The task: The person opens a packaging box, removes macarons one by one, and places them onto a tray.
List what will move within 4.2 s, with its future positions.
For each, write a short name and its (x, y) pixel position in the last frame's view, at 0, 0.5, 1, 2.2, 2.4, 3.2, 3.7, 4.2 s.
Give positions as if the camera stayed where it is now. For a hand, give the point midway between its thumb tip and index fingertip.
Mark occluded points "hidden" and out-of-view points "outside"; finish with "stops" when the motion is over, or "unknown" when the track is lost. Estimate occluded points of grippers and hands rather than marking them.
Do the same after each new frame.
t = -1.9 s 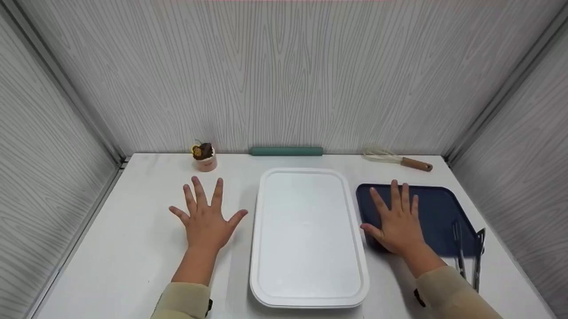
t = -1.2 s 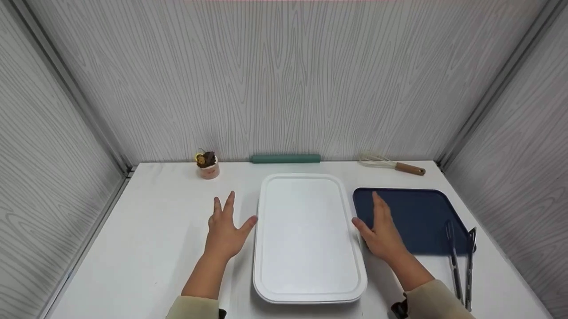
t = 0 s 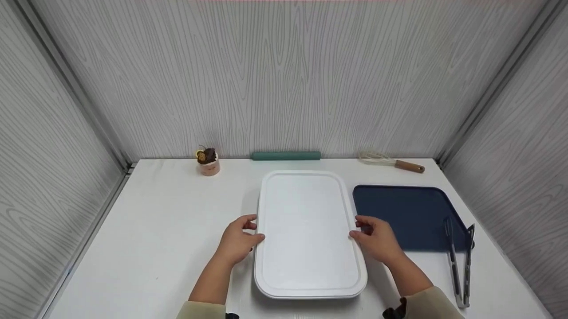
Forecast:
white plastic lid: (308, 231) (308, 231) (309, 229) (279, 217) (273, 214) (229, 215) (207, 220) (195, 227)
left hand: (257, 221) (258, 224) (259, 223) (228, 213) (220, 211) (176, 213) (152, 220) (138, 226)
right hand: (350, 221) (349, 221) (350, 220) (328, 210) (321, 208) (280, 213) (261, 219) (247, 224)

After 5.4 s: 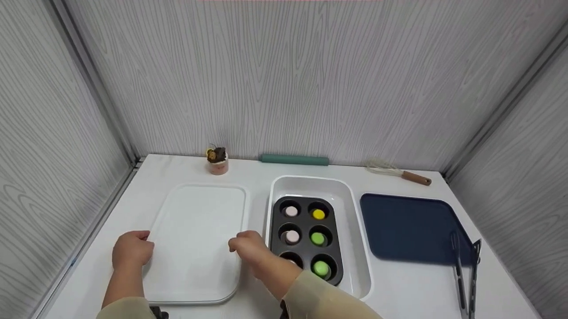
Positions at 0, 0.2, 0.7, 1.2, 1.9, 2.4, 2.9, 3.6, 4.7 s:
metal tongs: (467, 272) (467, 272) (467, 272) (467, 272) (467, 272) (467, 272) (468, 270) hidden (443, 230)
left hand: (144, 233) (145, 232) (148, 229) (189, 207) (252, 231) (264, 255) (267, 259) stops
right hand: (231, 237) (230, 238) (229, 235) (279, 201) (398, 209) (460, 242) (467, 266) unknown

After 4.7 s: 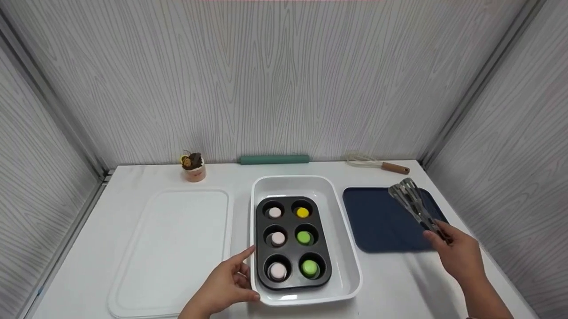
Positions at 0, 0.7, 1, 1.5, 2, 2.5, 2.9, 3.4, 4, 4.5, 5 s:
metal tongs: (424, 217) (375, 216) (342, 228) (321, 248) (314, 263) (313, 264) (310, 266) (310, 266) (310, 265) (316, 257) (339, 229)
pale pink macaron: (277, 271) (277, 271) (277, 271) (277, 271) (277, 271) (277, 271) (277, 271) (277, 271) (278, 269) (280, 258) (303, 221)
right hand: (426, 221) (376, 220) (351, 231) (329, 250) (322, 259) (319, 260) (318, 263) (320, 264) (320, 263) (323, 254) (346, 227)

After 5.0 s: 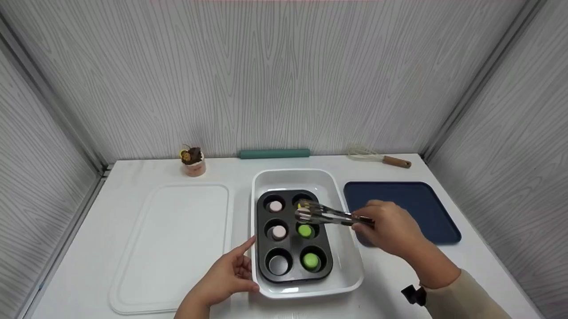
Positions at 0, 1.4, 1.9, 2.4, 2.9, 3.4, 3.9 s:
metal tongs: (341, 217) (384, 183) (382, 191) (380, 196) (379, 196) (381, 193) (381, 187)
pale pink macaron: (304, 214) (354, 172) (355, 182) (355, 187) stops
right hand: (348, 219) (386, 186) (384, 195) (381, 199) (382, 199) (385, 197) (383, 193)

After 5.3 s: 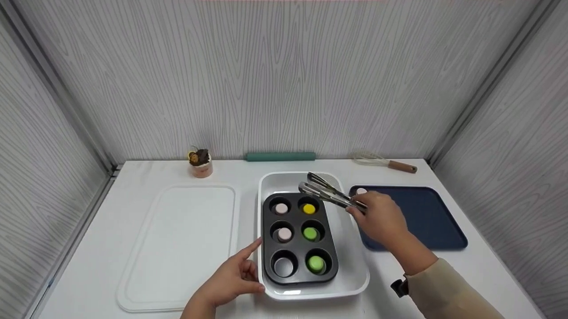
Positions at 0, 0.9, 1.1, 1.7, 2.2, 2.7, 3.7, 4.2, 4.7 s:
metal tongs: (339, 198) (316, 223) (314, 225) (311, 230) (309, 231) (309, 231) (326, 213) (358, 193) (390, 185)
pale pink macaron: (284, 234) (284, 234) (284, 234) (284, 234) (284, 234) (284, 235) (296, 212) (330, 191) (362, 181)
right hand: (345, 202) (322, 224) (321, 227) (320, 233) (318, 234) (319, 235) (333, 216) (367, 198) (396, 189)

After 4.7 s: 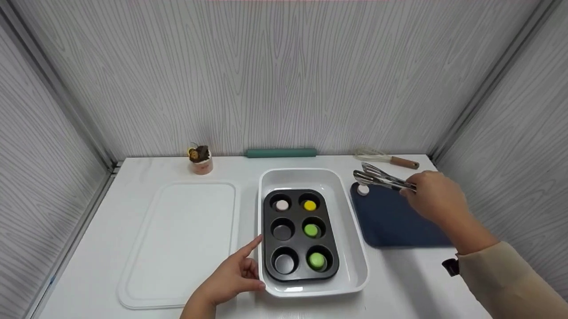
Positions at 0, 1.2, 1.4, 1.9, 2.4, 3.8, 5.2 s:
metal tongs: (392, 182) (411, 189) (413, 188) (412, 188) (411, 184) (339, 181) (308, 202)
pale pink macaron: (363, 177) (391, 190) stops
right hand: (398, 186) (420, 196) (423, 192) (423, 196) (421, 190) (348, 188) (316, 207)

